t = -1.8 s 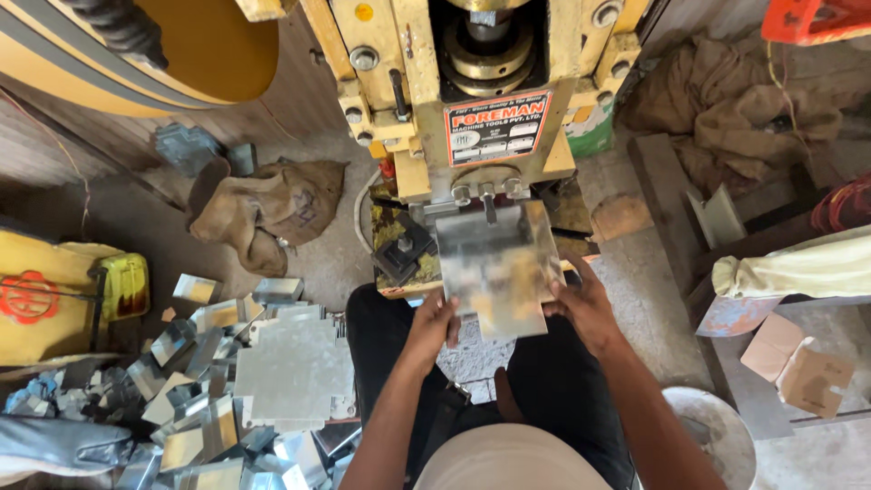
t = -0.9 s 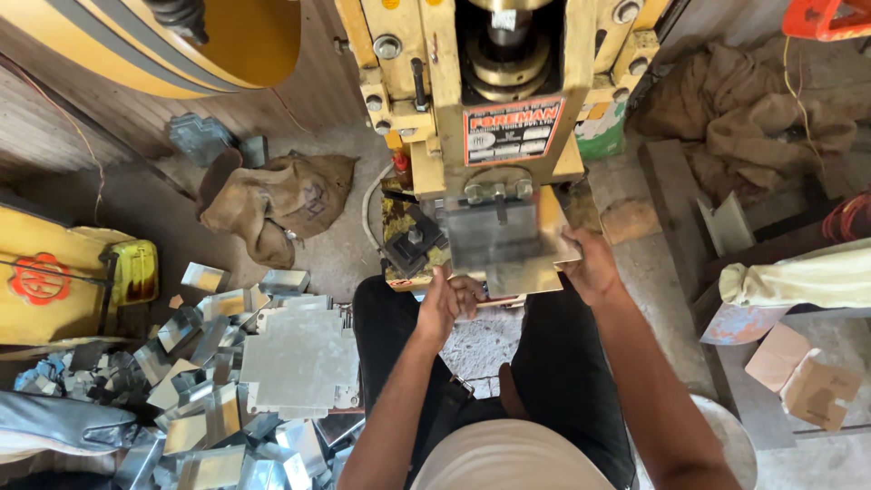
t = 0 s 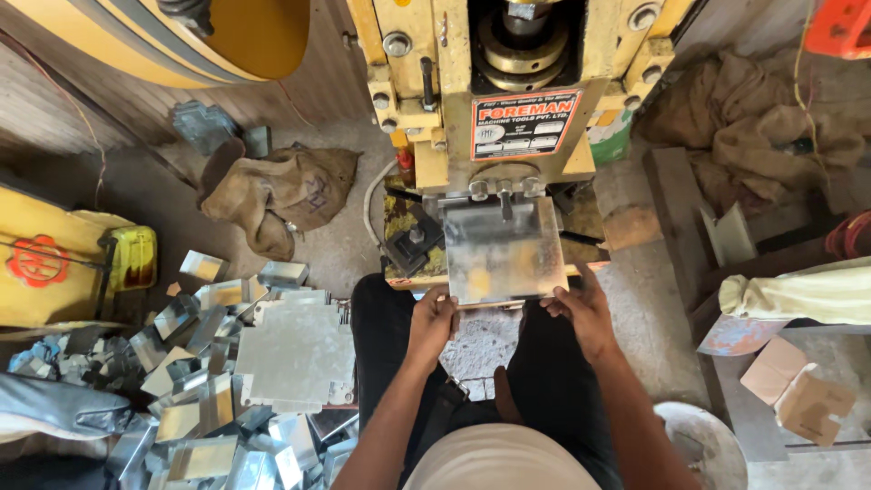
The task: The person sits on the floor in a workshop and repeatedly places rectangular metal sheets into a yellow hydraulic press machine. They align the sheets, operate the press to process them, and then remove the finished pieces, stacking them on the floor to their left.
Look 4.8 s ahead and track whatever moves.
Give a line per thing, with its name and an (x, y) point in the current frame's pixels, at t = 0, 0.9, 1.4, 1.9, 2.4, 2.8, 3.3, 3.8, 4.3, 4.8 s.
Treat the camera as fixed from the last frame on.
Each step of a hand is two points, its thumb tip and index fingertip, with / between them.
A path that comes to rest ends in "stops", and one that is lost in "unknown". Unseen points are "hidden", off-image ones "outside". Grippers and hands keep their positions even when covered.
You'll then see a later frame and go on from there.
notched shiny metal sheet: (504, 249) (528, 243) (505, 243) (501, 237) (515, 247) (503, 228) (501, 218) (516, 217) (474, 274) (230, 465)
left hand: (456, 295)/(461, 296) (456, 274)/(488, 286) (463, 283)/(458, 260) (495, 306)/(502, 303) (502, 269)/(510, 293) (449, 263)/(451, 248) (459, 255)/(446, 233) (479, 255)/(452, 225) (373, 303)/(376, 294) (322, 352)/(290, 344)
right hand: (559, 289)/(575, 262) (577, 250)/(566, 231) (516, 278)/(510, 278) (517, 276)/(510, 270) (581, 257)/(540, 256) (540, 258)/(554, 224) (531, 250)/(555, 218) (541, 239)/(555, 209) (525, 279)/(532, 259) (377, 410)/(358, 401)

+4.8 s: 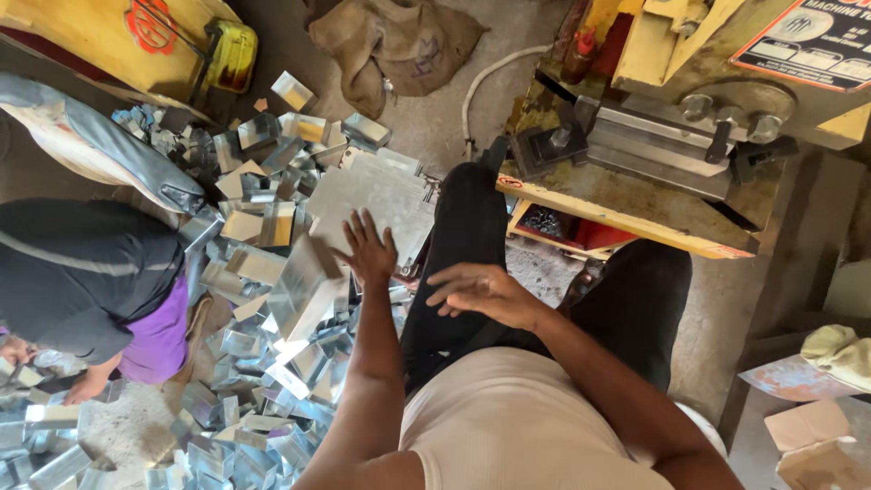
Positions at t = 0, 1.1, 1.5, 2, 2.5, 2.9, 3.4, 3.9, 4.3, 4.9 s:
notched shiny metal sheet: (370, 207) (553, 256) (619, 220) (622, 207) (636, 204) (609, 211) (619, 204) (626, 200) (641, 192) (627, 194)
left hand: (389, 224)/(363, 204) (511, 232)/(504, 213) (564, 232)/(559, 226) (546, 194)/(566, 222) (547, 187)/(572, 199) (587, 249)/(582, 235) (559, 217)/(560, 217) (551, 207)/(555, 215) (529, 193)/(555, 204) (573, 212)/(577, 195)
right hand: (453, 297)/(433, 282) (600, 311)/(604, 276) (675, 261)/(702, 238) (706, 235)/(693, 217) (720, 205)/(691, 195) (619, 354)/(596, 331) (662, 260)/(673, 237) (711, 256)/(670, 233) (744, 228)/(696, 212) (631, 245)/(628, 234)

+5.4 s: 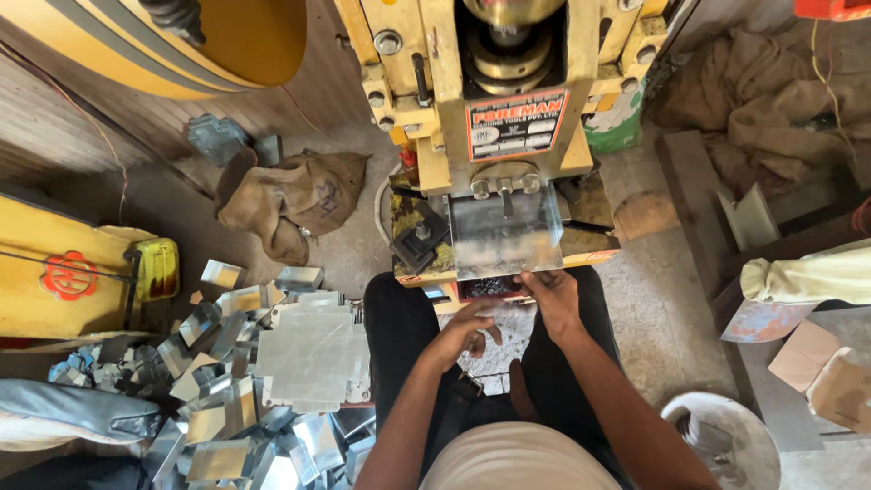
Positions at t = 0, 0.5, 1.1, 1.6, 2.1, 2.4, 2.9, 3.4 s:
notched shiny metal sheet: (506, 234) (506, 219) (511, 267) (525, 227) (514, 219) (517, 218) (514, 226) (522, 275)
left hand: (492, 318)/(502, 304) (508, 236)/(514, 256) (434, 274)/(484, 271) (503, 275)/(475, 246) (485, 257)/(459, 228) (484, 258)/(454, 231) (489, 257)/(452, 226) (455, 326)/(461, 320)
right hand: (525, 274)/(524, 271) (569, 259)/(536, 265) (561, 265)/(571, 230) (549, 283)/(592, 245) (554, 251)/(575, 230) (554, 250)/(576, 229) (546, 242)/(574, 212) (573, 271)/(579, 256)

